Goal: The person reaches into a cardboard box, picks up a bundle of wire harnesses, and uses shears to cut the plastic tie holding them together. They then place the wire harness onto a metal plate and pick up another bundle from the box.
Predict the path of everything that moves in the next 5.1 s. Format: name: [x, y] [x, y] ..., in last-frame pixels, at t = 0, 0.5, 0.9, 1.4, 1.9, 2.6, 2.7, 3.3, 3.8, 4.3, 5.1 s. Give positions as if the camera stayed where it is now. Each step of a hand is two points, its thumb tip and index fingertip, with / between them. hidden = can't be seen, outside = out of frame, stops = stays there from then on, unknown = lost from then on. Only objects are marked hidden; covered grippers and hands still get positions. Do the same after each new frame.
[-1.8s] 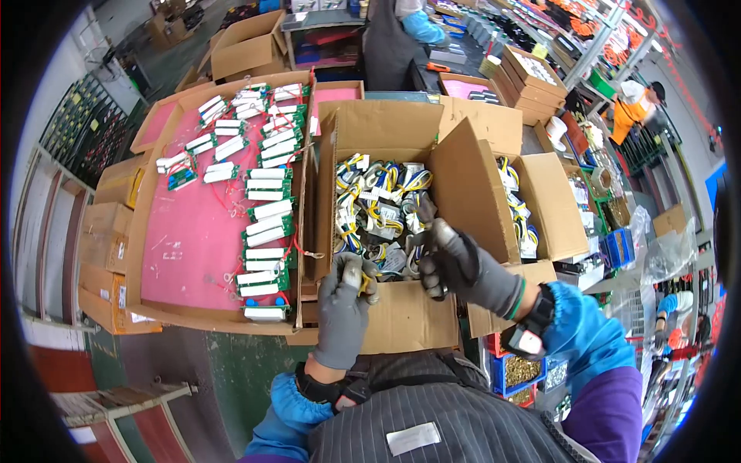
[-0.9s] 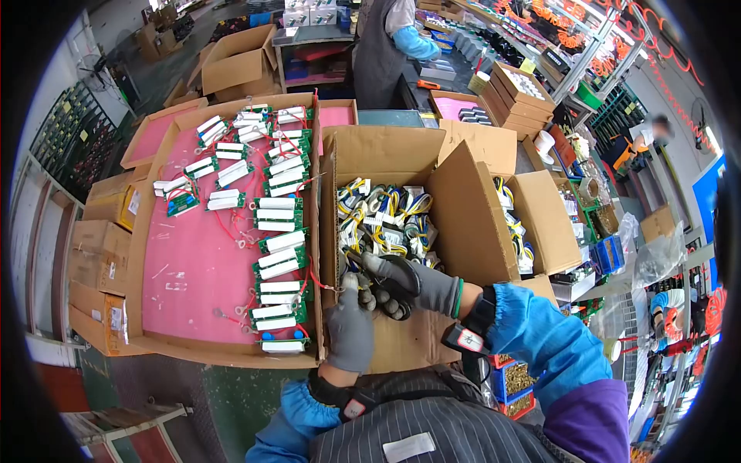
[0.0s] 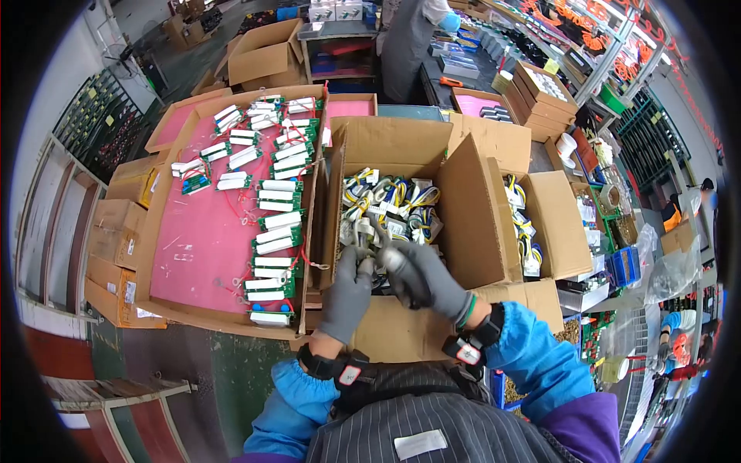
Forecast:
black-handled scissors: [390, 252] [406, 249] [400, 246] [397, 246] [404, 237] [609, 245] [610, 256] [596, 267] [592, 270] [596, 265] [579, 246]
bunch of cut yellow ties: hidden hidden hidden hidden hidden [556, 304] [553, 298] [542, 275] [502, 281] [520, 280] hidden
left hand: [362, 262]/[362, 257] [371, 233]/[372, 223] [356, 214]/[364, 205] [372, 212]/[375, 210] [385, 219]/[384, 212] [553, 284]/[561, 276] [560, 284]/[570, 276] [529, 297]/[542, 286] [488, 289]/[498, 276] [509, 297]/[514, 267] [436, 202]/[438, 191]
right hand: [389, 248]/[383, 270] [413, 219]/[389, 245] [415, 216]/[386, 252] [400, 225]/[385, 252] [405, 232]/[390, 254] [628, 235]/[592, 227] [622, 249]/[593, 241] [598, 261]/[584, 258] [594, 269]/[578, 262] [598, 264]/[582, 256] [594, 261]/[548, 222]

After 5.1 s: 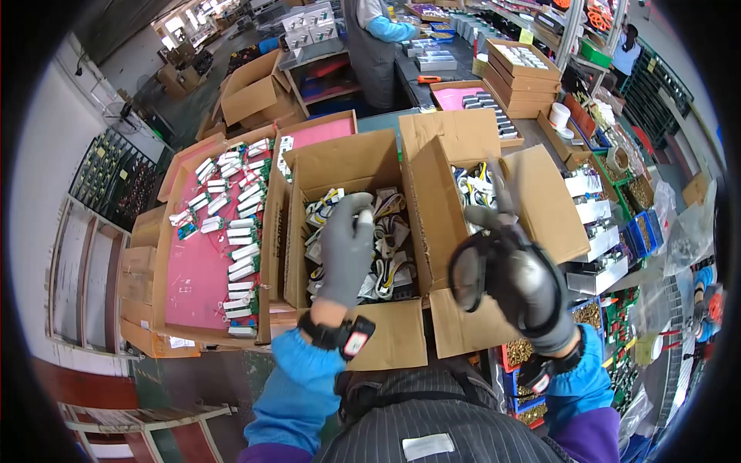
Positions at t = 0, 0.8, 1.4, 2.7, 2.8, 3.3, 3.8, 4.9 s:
black-handled scissors: [505, 237] [390, 261] [378, 256] [363, 235] [362, 235] [368, 233] [370, 233] [363, 231]
left hand: [367, 214]/[370, 202] [376, 238]/[377, 226] [379, 233]/[378, 226] [356, 206]/[360, 203] [358, 209]/[362, 206] stops
right hand: [515, 255]/[469, 214] [394, 239]/[379, 272] [378, 241]/[373, 272] [359, 215]/[349, 245] [364, 212]/[352, 241] [372, 216]/[357, 245] [370, 216]/[352, 243] [363, 219]/[354, 247]

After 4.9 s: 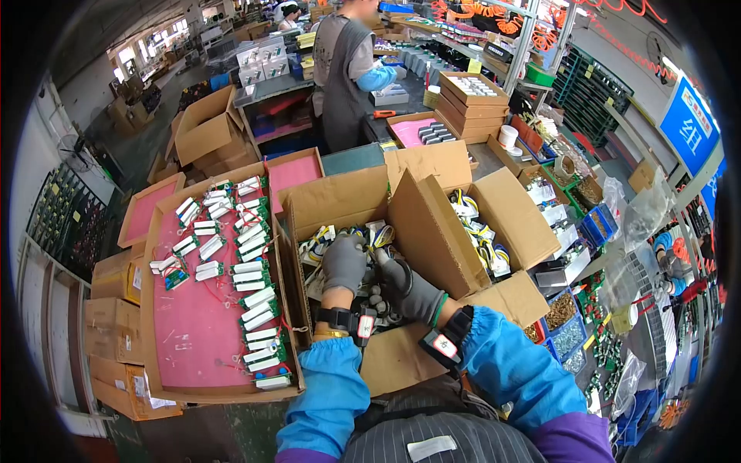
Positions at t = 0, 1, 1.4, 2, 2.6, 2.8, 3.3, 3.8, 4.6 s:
black-handled scissors: [377, 262] [379, 258] [394, 257] [355, 253] [357, 255] [355, 257] [362, 260] stops
left hand: [357, 245]/[361, 242] [372, 242]/[376, 228] [358, 247]/[359, 241] [315, 238]/[314, 232] [332, 233]/[333, 228] [337, 236]/[340, 230] [347, 237]/[347, 227] [342, 234]/[341, 233] [339, 236]/[337, 232]
right hand: [379, 251]/[368, 278] [373, 256]/[368, 257] [400, 230]/[381, 260] [355, 236]/[343, 262] [357, 234]/[343, 261] [353, 236]/[341, 260] [360, 244]/[341, 260] [365, 238]/[357, 266] [364, 235]/[358, 265]

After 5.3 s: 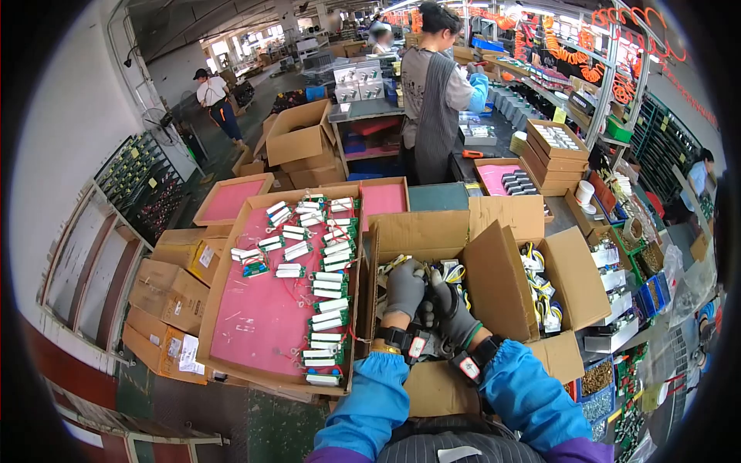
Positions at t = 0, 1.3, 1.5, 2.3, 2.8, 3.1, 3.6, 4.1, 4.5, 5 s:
black-handled scissors: [432, 286] [428, 264] [424, 262] [415, 260] [418, 260] [421, 261] [421, 264] [415, 263] [421, 272] [410, 278]
left hand: [418, 270]/[418, 268] [382, 280]/[387, 279] [377, 273]/[386, 276] [386, 271]/[384, 266] [386, 272]/[387, 268] [382, 276]/[387, 272] [393, 273]/[395, 270] [406, 284]/[406, 279] [382, 296]/[390, 295] [386, 301]/[390, 300]
right hand: [437, 271]/[424, 296] [433, 267]/[427, 259] [433, 267]/[425, 261] [427, 265]/[420, 259] [424, 269]/[414, 261] [428, 271]/[416, 266] [424, 273]/[415, 266] [414, 271]/[418, 273] [441, 273]/[429, 270] [430, 270]/[418, 269]

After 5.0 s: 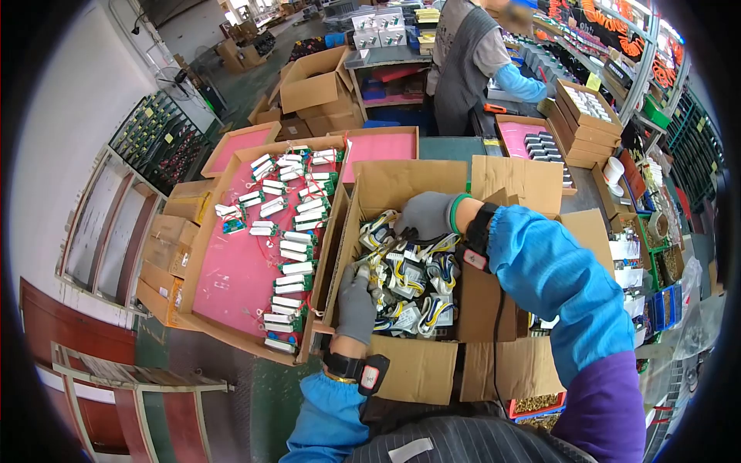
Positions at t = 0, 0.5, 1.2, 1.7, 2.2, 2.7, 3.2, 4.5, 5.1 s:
black-handled scissors: [394, 242] [393, 239] [394, 247] [392, 246] [480, 218] [586, 421] outside hidden hidden
bunch of cut yellow ties: [374, 275] [373, 266] [372, 266] [381, 292] [394, 327] [458, 436] outside [519, 341] [430, 312]
left hand: [364, 266]/[368, 265] [365, 265]/[371, 263] [362, 262]/[369, 259] [382, 262]/[386, 260] [382, 322]/[393, 313] [474, 427]/[475, 433] outside [519, 340]/[517, 346] [419, 307]/[427, 305]
right hand: [417, 235]/[405, 233] [416, 252]/[394, 246] [404, 256]/[392, 251] [399, 260]/[392, 257] [475, 250]/[475, 210] [561, 436]/[591, 408] outside unknown

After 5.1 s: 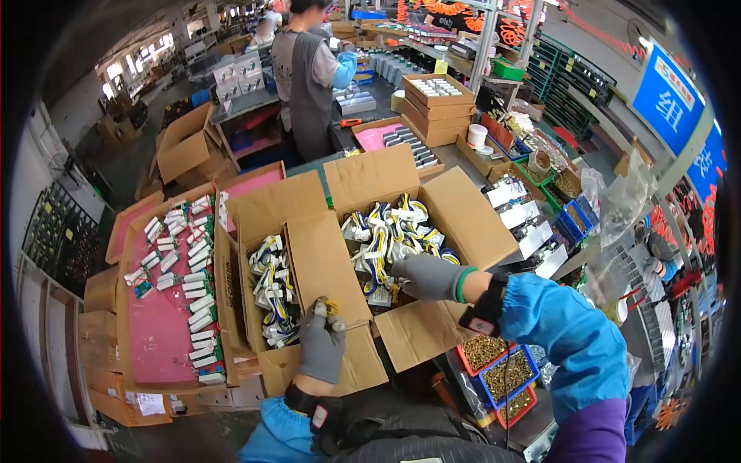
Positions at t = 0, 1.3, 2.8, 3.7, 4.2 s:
bunch of cut yellow ties: [330, 307] [342, 306] [395, 301] stops
wire harness with metal module: [386, 281] [392, 274] [399, 263] [394, 269] [397, 276]
left hand: [315, 303]/[322, 299] [334, 297]/[339, 293] [378, 301]/[389, 290] [391, 291]/[373, 257] [388, 294]/[388, 262]
right hand: [408, 289]/[399, 279] [413, 263]/[400, 252] [412, 258]/[404, 258] [412, 257]/[405, 254] [419, 286]/[407, 266]

